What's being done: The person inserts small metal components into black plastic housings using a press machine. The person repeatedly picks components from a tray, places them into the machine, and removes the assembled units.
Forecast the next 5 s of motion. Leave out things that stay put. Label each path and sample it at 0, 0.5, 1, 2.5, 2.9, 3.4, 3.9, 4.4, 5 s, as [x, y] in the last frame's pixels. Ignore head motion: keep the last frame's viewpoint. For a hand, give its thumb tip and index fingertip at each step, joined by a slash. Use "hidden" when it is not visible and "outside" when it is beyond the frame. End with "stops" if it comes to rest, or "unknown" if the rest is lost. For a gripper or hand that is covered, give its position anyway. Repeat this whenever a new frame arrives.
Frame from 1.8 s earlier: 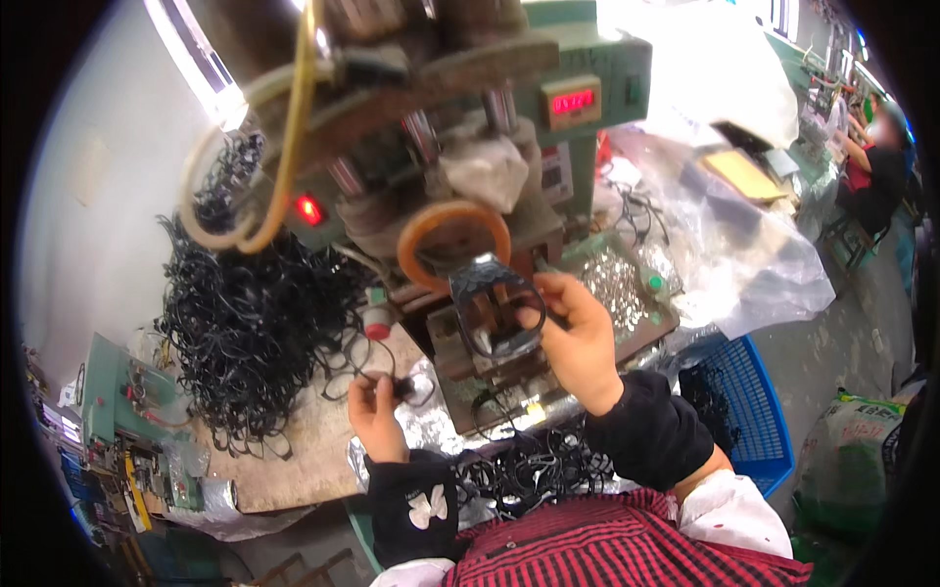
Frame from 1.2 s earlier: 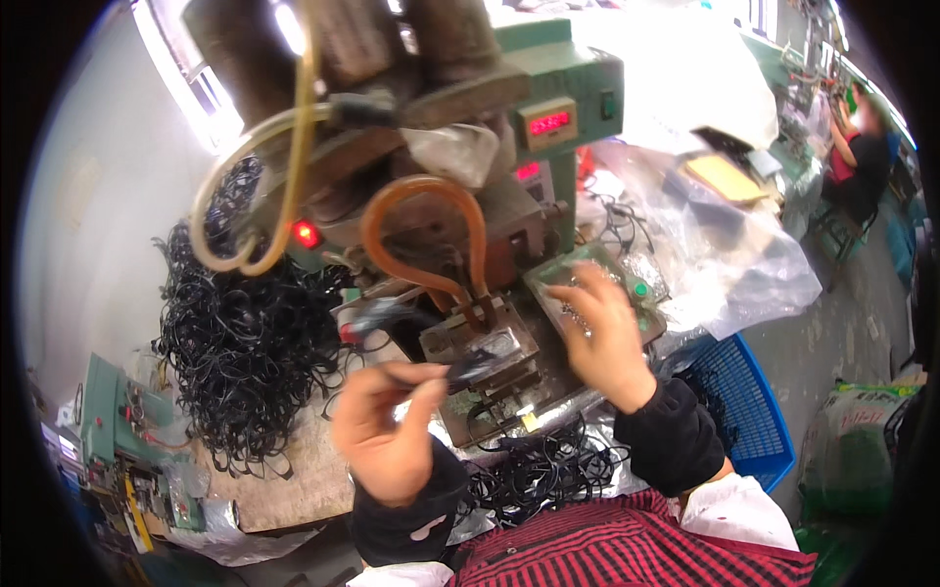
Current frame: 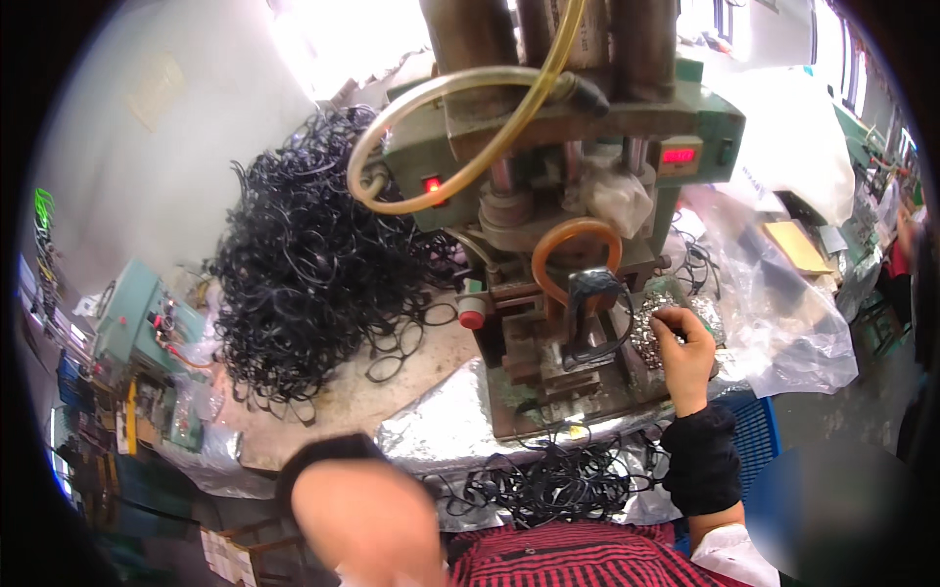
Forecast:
black plastic eyeglass frame: [598, 316] [598, 316] [614, 380] hidden hidden hidden hidden hidden hidden
black plastic eyeglass frame: hidden [394, 346] [398, 313] [571, 323] [571, 323] [567, 315] hidden hidden hidden
black plastic eyeglass frame: hidden hidden hidden hidden [397, 341] [422, 342] [541, 328] [609, 303] [605, 316]
left hand: [394, 565]/[415, 559] [413, 359]/[411, 355] [430, 338]/[416, 335] [448, 319]/[443, 312] [416, 352]/[415, 349] [411, 350]/[400, 344] [550, 370]/[534, 353] [586, 358]/[579, 341] [401, 240]/[415, 226]
right hand: [659, 323]/[662, 316] [641, 356]/[640, 343] [580, 339]/[592, 299] [658, 321]/[657, 311] [681, 371]/[679, 359] [588, 336]/[600, 300] [654, 342]/[660, 322] [670, 318]/[674, 315] [654, 324]/[654, 314]

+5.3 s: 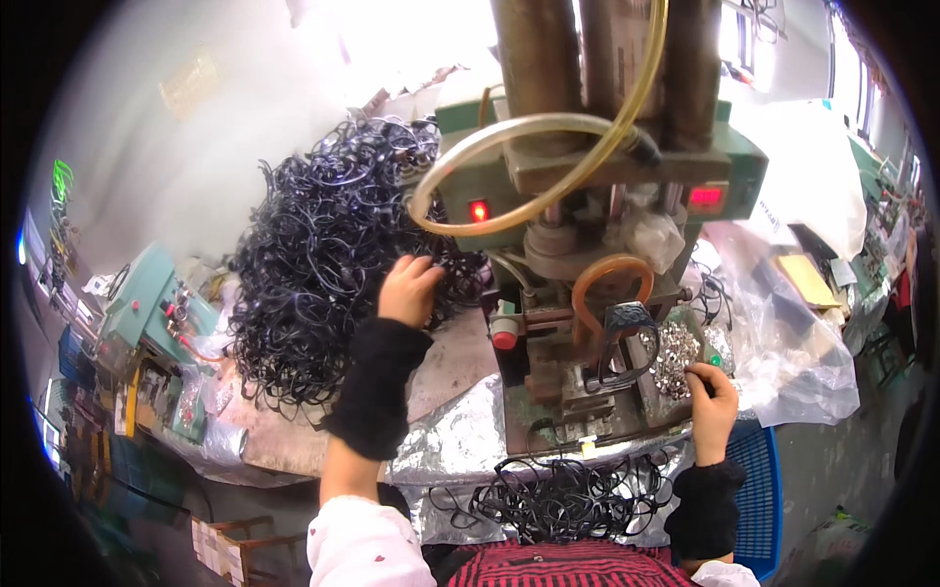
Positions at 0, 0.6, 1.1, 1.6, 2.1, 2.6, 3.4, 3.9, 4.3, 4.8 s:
black plastic eyeglass frame: [624, 346] [595, 342] hidden hidden hidden hidden hidden hidden hidden hidden
black plastic eyeglass frame: hidden [415, 352] [431, 314] [575, 336] [609, 347] [609, 347] [589, 347] hidden hidden hidden
black plastic eyeglass frame: hidden hidden hidden hidden hidden hidden hidden hidden [393, 356] [598, 338]
left hand: [430, 283]/[442, 272] [428, 358]/[430, 353] [481, 350]/[472, 348] [607, 376]/[598, 368] [494, 389]/[485, 368] [392, 259]/[398, 273] [400, 264]/[400, 279] [441, 306]/[434, 307] [418, 357]/[408, 352] [599, 383]/[588, 369]
right hand: [693, 377]/[691, 371] [607, 361]/[617, 342] [599, 386]/[608, 344] [677, 350]/[685, 347] [685, 341]/[688, 333] [683, 362]/[685, 353] [604, 361]/[616, 327] [625, 372]/[630, 332] [700, 400]/[708, 384] [682, 345]/[686, 342]

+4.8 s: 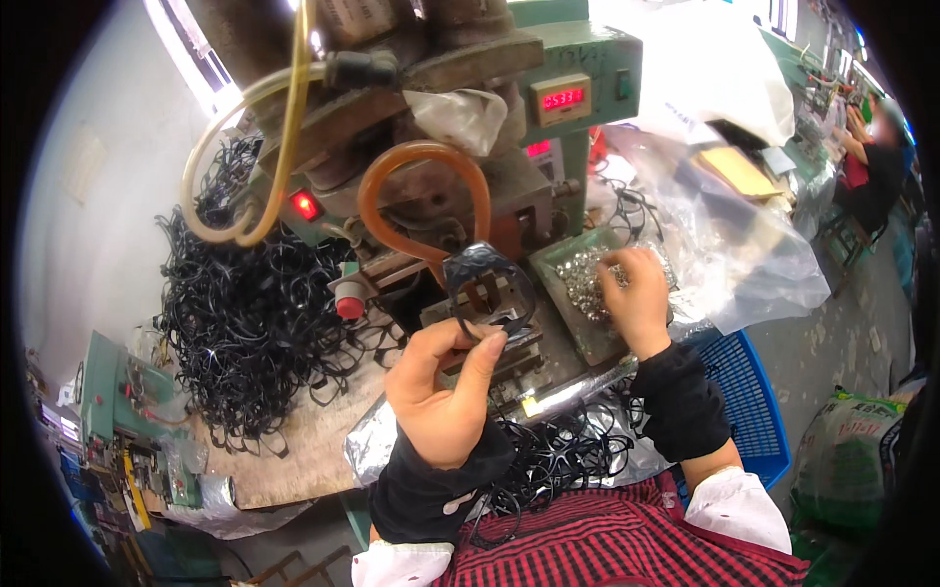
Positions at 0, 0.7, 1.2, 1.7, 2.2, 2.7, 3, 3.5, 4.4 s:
black plastic eyeglass frame: [488, 291] [532, 278] [532, 278] [509, 289] hidden hidden hidden hidden hidden
black plastic eyeglass frame: hidden hidden hidden hidden hidden [256, 263] [245, 265] [254, 294] [476, 286]
left hand: [493, 341]/[474, 330] [285, 371]/[285, 371] [301, 297]/[306, 295] [294, 322]/[301, 323] [229, 228]/[239, 222] [246, 265]/[248, 261] [237, 264]/[238, 259] [241, 314]/[237, 307] [478, 317]/[450, 322]
right hand: [607, 270]/[611, 266] [607, 300]/[603, 287] [643, 312]/[643, 302] [512, 309]/[515, 273] [517, 341]/[517, 283] [596, 306]/[591, 277] [590, 306]/[585, 282] [651, 325]/[650, 305] [610, 286]/[614, 281]

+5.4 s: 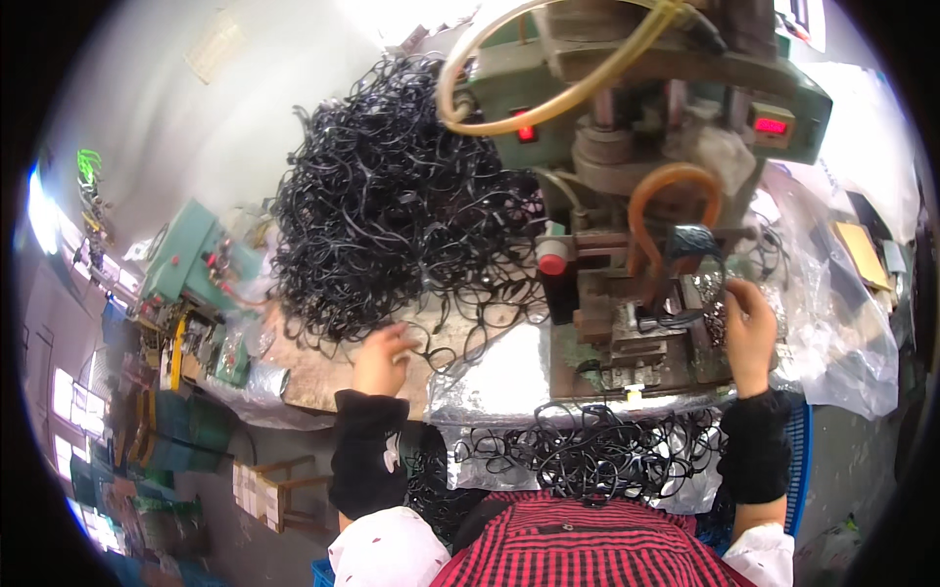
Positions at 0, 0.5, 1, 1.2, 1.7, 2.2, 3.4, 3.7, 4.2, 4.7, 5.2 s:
black plastic eyeglass frame: [687, 276] [687, 276] [672, 272] [658, 277] hidden hidden hidden hidden hidden hidden hidden
black plastic eyeglass frame: hidden [392, 328] [502, 302] [479, 267] [665, 278] [688, 289] [648, 276] [629, 279] hidden hidden hidden
black plastic eyeglass frame: hidden hidden hidden hidden hidden hidden [455, 229] [465, 247] [656, 276] [678, 277] [678, 277]
left hand: [408, 350]/[414, 338] [403, 338]/[406, 327] [492, 305]/[491, 301] [493, 281]/[488, 275] [651, 321]/[638, 304] [651, 342]/[647, 316] [470, 231]/[467, 233] [465, 258]/[452, 229] [647, 327]/[634, 303] [641, 362]/[631, 334] [524, 269]/[518, 283]
right hand: [739, 301]/[739, 291] [773, 371]/[777, 360] [669, 298]/[680, 277] [661, 300]/[675, 267] [733, 315]/[739, 303] [741, 292]/[742, 285] [675, 296]/[688, 264] [665, 300]/[680, 259] [734, 316]/[742, 308] [739, 298]/[742, 290] [721, 295]/[722, 287]

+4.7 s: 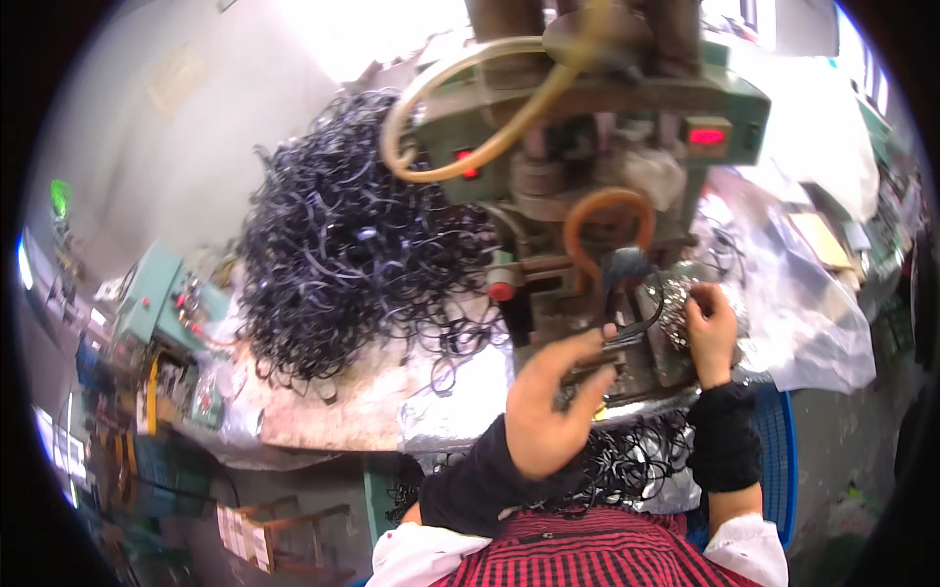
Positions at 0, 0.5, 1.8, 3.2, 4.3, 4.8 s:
black plastic eyeglass frame: hidden hidden [473, 304] [634, 301] hidden hidden
black plastic eyeglass frame: hidden hidden hidden hidden [470, 299] [437, 253]
left hand: [599, 375]/[586, 351] [480, 297]/[475, 311] [512, 329]/[503, 318] [451, 348]/[438, 338] [527, 334]/[505, 322] [492, 288]/[481, 279]
right hand: [694, 302]/[697, 294] [675, 302]/[676, 295] [631, 335]/[633, 286] [714, 336]/[715, 331] [643, 329]/[654, 283] [600, 326]/[603, 317]

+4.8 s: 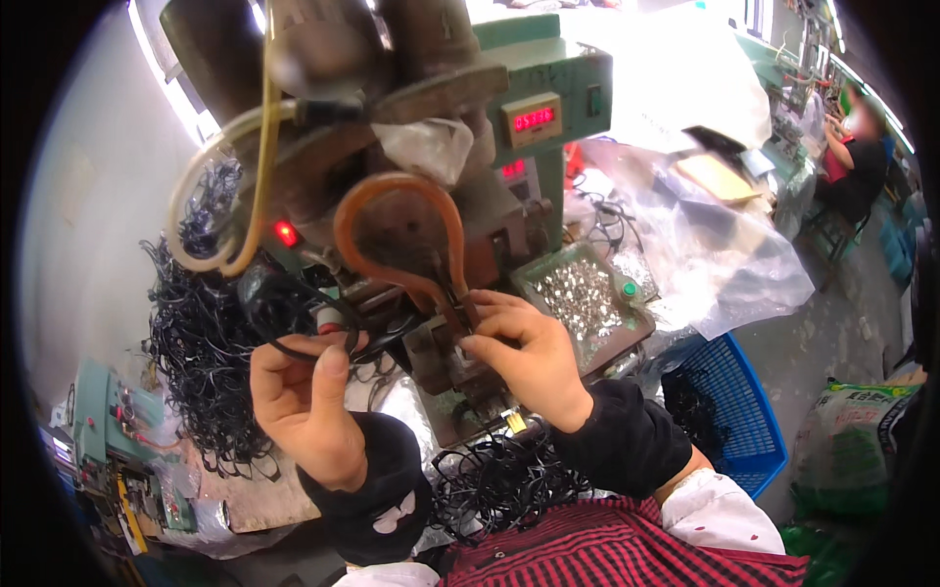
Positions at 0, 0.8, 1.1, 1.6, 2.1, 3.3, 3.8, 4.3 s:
black plastic eyeglass frame: [305, 318] [303, 317] [444, 315] [462, 309] [509, 302] hidden hidden hidden
black plastic eyeglass frame: hidden hidden hidden hidden hidden [296, 339] [450, 315] [475, 314]
left hand: [328, 356]/[315, 351] [333, 360]/[321, 350] [457, 371]/[438, 358] [472, 362]/[458, 350] [248, 449]/[244, 441] [313, 383]/[298, 371] [462, 362]/[448, 352] [378, 419]/[358, 409]
right hand: [468, 350]/[471, 339] [475, 353]/[477, 332] [556, 279]/[558, 268] [556, 286]/[557, 281] [613, 282]/[607, 274] [478, 338]/[480, 290] [574, 298]/[579, 290] [589, 285]/[588, 272]

